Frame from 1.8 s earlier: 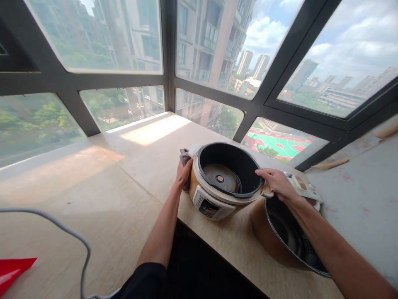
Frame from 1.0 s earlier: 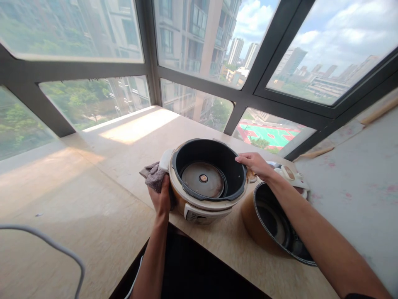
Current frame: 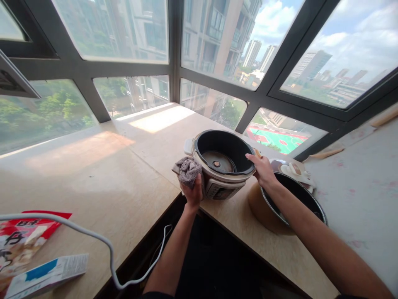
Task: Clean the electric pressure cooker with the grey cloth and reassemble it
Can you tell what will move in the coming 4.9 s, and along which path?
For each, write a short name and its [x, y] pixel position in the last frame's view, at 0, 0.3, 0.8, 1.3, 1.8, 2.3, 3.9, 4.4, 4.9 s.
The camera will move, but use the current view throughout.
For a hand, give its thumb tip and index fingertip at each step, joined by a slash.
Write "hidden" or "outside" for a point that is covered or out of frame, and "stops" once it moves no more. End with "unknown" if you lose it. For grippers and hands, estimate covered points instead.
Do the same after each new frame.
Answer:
gold and white pressure cooker body: [221, 163] [222, 163] [224, 161] [231, 160] [230, 160] [227, 157] hidden [228, 157] [234, 158]
grey cloth: [188, 172] [182, 161] [186, 160] [190, 168] [194, 172] [189, 158] [195, 157] [191, 157] [195, 155]
left hand: [197, 173]/[191, 168] [185, 157]/[183, 153] [190, 146]/[191, 147] [196, 166]/[188, 162] [202, 173]/[191, 166] [193, 156]/[190, 150] [197, 151]/[194, 148] [194, 151]/[190, 147] [199, 153]/[193, 150]

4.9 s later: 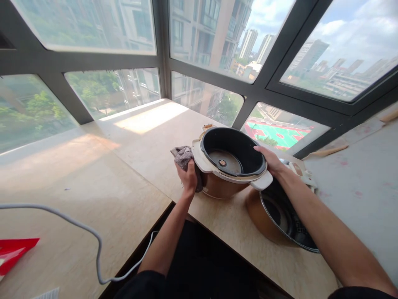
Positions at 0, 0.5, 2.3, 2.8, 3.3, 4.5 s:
gold and white pressure cooker body: [231, 161] [229, 160] [231, 152] [226, 156] hidden [222, 153]
grey cloth: [186, 161] [189, 147] [191, 141] [186, 153] [186, 168] [193, 146]
left hand: [190, 158]/[184, 155] [195, 136]/[196, 139] [196, 131]/[196, 132] [193, 146]/[187, 143] [190, 163]/[182, 159] [200, 148]/[192, 142]
right hand: [252, 148]/[253, 150] [260, 170]/[258, 170] [251, 137]/[248, 133] [240, 123]/[236, 127] unknown

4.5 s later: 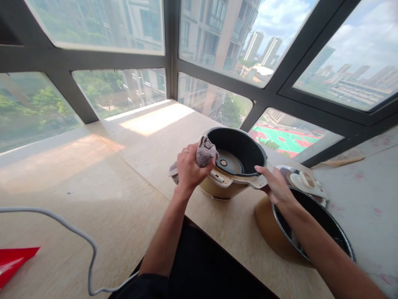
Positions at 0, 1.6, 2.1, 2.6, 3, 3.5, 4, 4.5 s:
gold and white pressure cooker body: [233, 161] [234, 167] [236, 167] [239, 168] [238, 166] [223, 169] [224, 171] [223, 173]
grey cloth: [204, 154] [189, 174] [189, 179] [196, 133] [201, 132] [181, 144] [178, 162] [179, 177]
left hand: [212, 156]/[203, 150] [191, 160]/[192, 160] [190, 165]/[187, 163] [202, 118]/[199, 123] [212, 130]/[208, 132] [192, 138]/[187, 138] [187, 150]/[174, 149] [184, 165]/[175, 165]
right hand: [253, 166]/[258, 166] [256, 148]/[249, 141] unknown

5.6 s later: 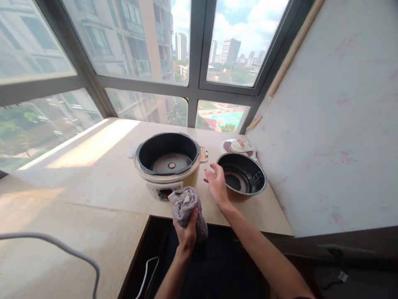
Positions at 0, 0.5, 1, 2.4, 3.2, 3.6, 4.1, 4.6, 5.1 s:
grey cloth: [187, 208] [223, 201] [265, 210] [233, 181] [228, 189] [235, 191] [227, 174] [225, 179] [227, 171]
left hand: [194, 206]/[184, 200] [224, 202]/[220, 195] [247, 196]/[245, 186] [220, 180]/[213, 166] [220, 182]/[215, 166] [218, 174]/[214, 166] [214, 174]/[211, 166] [214, 177]/[216, 170] [221, 180]/[213, 167]
right hand: [207, 169]/[211, 164] [229, 219]/[231, 188] [267, 200]/[263, 190] [233, 175]/[233, 168] [219, 187]/[218, 181] [230, 193]/[225, 189] [222, 166]/[226, 162] [222, 178]/[215, 165] [224, 166]/[223, 154]

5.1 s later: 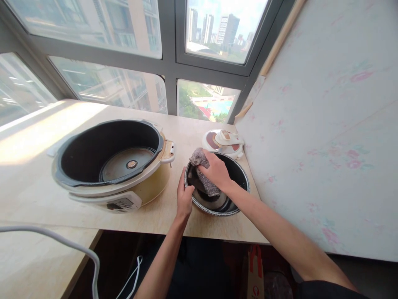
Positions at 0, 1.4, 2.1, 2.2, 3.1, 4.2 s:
grey cloth: [204, 171] [205, 210] [215, 187] [211, 188] [221, 174] [219, 166]
left hand: [193, 184]/[187, 167] [184, 180]/[188, 172] [191, 181]/[189, 163] [192, 181]/[191, 163] [193, 181]/[192, 161] [194, 177]/[188, 164]
right hand: [200, 165]/[200, 150] [195, 191]/[195, 182] [210, 177]/[213, 170] [206, 179]/[208, 171] [219, 187]/[218, 193] [216, 163]/[213, 164]

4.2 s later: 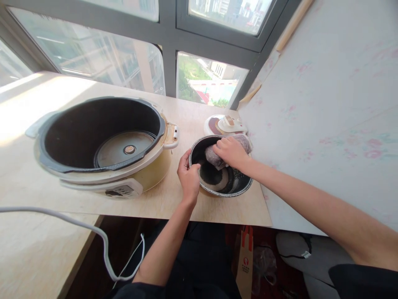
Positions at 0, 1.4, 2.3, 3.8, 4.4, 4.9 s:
grey cloth: [223, 154] [209, 155] [206, 158] [255, 202] [218, 177] [213, 173]
right hand: [220, 151]/[216, 151] [214, 145]/[215, 145] [200, 147]/[205, 140] [249, 188]/[248, 175] [203, 171]/[204, 167] [207, 159]/[206, 154]

